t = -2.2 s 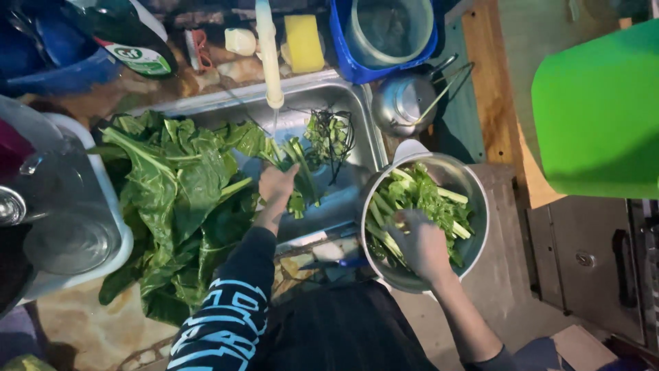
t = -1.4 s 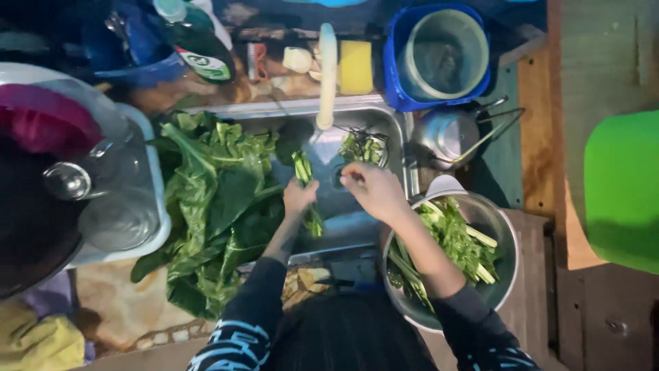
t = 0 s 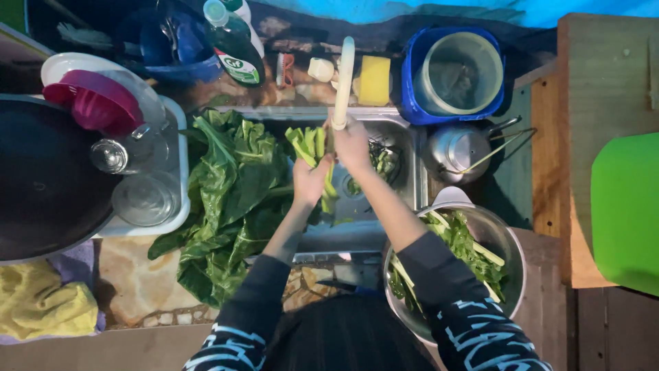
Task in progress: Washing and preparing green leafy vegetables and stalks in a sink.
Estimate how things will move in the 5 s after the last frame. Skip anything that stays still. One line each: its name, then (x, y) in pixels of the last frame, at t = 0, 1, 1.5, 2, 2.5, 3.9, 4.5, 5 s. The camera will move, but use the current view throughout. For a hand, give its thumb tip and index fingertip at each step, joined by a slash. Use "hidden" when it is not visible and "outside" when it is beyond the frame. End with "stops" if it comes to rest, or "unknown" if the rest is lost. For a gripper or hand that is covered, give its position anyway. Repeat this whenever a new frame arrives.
bunch of green chard stalks: (315, 160) (322, 163) (323, 161) (340, 142) (350, 139) (342, 152) (333, 157) (332, 161)
left hand: (328, 156)/(328, 145) (322, 150)/(333, 151) (327, 143)/(334, 141) (338, 146)/(344, 146) (333, 154)/(340, 150) (330, 152)/(334, 151) (320, 156)/(319, 151) (310, 150)/(312, 146)
right hand: (329, 118)/(326, 128) (327, 135)/(327, 137) (330, 128)/(333, 134) (359, 104)/(365, 97) (375, 82)/(376, 83) (350, 115)/(352, 115) (329, 152)/(336, 149) (341, 139)/(342, 145)

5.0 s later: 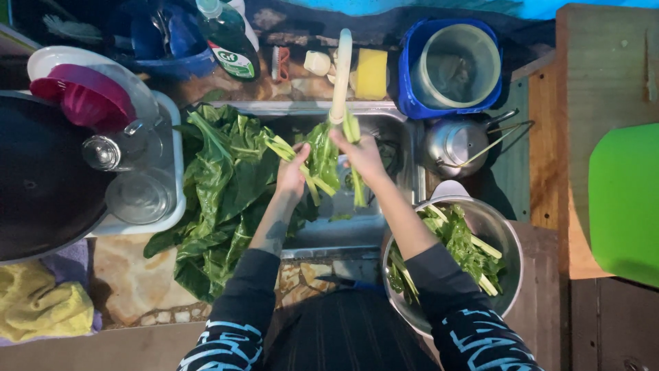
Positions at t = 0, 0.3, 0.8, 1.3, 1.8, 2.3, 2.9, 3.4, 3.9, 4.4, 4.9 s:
bunch of green chard stalks: (327, 157) (324, 156) (333, 151) (334, 154) (338, 145) (357, 130) (371, 122) (347, 135) (342, 137) (336, 141) (349, 135)
left hand: (306, 146)/(308, 142) (295, 145)/(296, 139) (312, 151)/(314, 149) (328, 154)/(332, 147) (321, 150)/(321, 146) (329, 143)/(333, 136) (326, 142)/(328, 141) (330, 138)/(335, 151) (325, 144)/(332, 151) (325, 130)/(331, 128) (331, 130)/(340, 137)
right hand: (336, 134)/(337, 140) (333, 148)/(334, 142) (334, 120)/(336, 125) (322, 138)/(325, 137) (324, 128)/(327, 127) (347, 106)/(351, 108) (377, 99)/(386, 96) (341, 122)/(346, 114) (330, 118)/(336, 130) (321, 127)/(328, 136) (347, 111)/(352, 111)

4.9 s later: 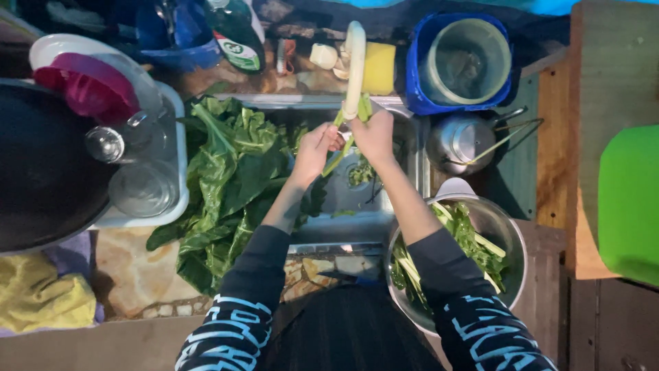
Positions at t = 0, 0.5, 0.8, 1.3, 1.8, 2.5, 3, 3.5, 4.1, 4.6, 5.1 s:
bunch of green chard stalks: (352, 132) (361, 126) (349, 130) (361, 130) (500, 197) (457, 221) (446, 226) stops
white curved faucet spout: (356, 66) (356, 66) (356, 66) (356, 66) (356, 66) (356, 66) (356, 66) (356, 66) (356, 60) (376, 62) (376, 62)
left hand: (334, 127)/(342, 134) (320, 150)/(328, 153) (320, 147)/(327, 148) (318, 169)/(325, 170) (316, 200)/(316, 197) (322, 203)/(318, 199) (322, 218)/(322, 208) (322, 168)/(326, 165) (343, 108)/(342, 95) (342, 154)/(347, 144) (317, 198)/(315, 183)
right hand: (350, 107)/(354, 108) (361, 91)/(361, 92) (343, 110)/(335, 110) (363, 101)/(355, 111) (494, 179)/(495, 187) (435, 232)/(442, 211) (377, 116)/(370, 112) (370, 146)/(370, 140) (475, 257)/(474, 251) (463, 236)/(460, 226) (453, 229)/(456, 230)

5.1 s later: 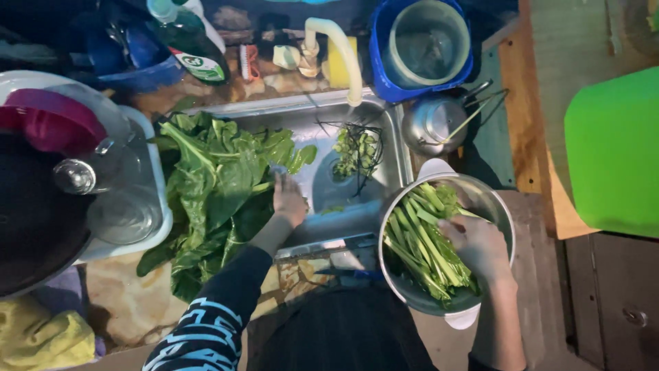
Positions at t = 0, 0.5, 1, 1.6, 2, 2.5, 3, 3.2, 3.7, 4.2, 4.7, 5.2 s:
white tap knob: (286, 57) (286, 57) (286, 57) (286, 57) (286, 57) (286, 57) (286, 57) (296, 74) (280, 91) stops
left hand: (301, 207)/(297, 191) (292, 235)/(289, 215) (275, 245)/(277, 231) (278, 248)/(282, 235) (276, 250)/(281, 237) (274, 250)/(278, 238) (276, 253)/(281, 239) (273, 254)/(277, 244) (276, 257)/(280, 242) (276, 275)/(275, 263) (267, 282)/(249, 258) (236, 345)/(204, 320)
right hand: (439, 229)/(442, 229) (399, 155)/(396, 152) (354, 138)/(356, 145) (348, 134)/(343, 131) (343, 146)/(343, 136) (336, 132)/(336, 124) (254, 128)/(244, 106) (268, 96)/(264, 82) (259, 138)/(272, 95) (289, 273)/(292, 257) (276, 283)/(278, 239) (249, 305)/(242, 272)

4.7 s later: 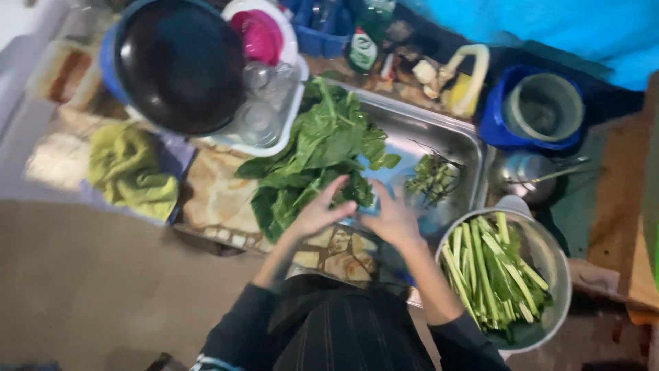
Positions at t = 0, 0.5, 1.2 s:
left hand: (366, 212)/(351, 191) (318, 251)/(301, 220) (155, 324)/(171, 313)
right hand: (366, 219)/(383, 186) (338, 226)/(344, 199) (132, 283)/(109, 325)

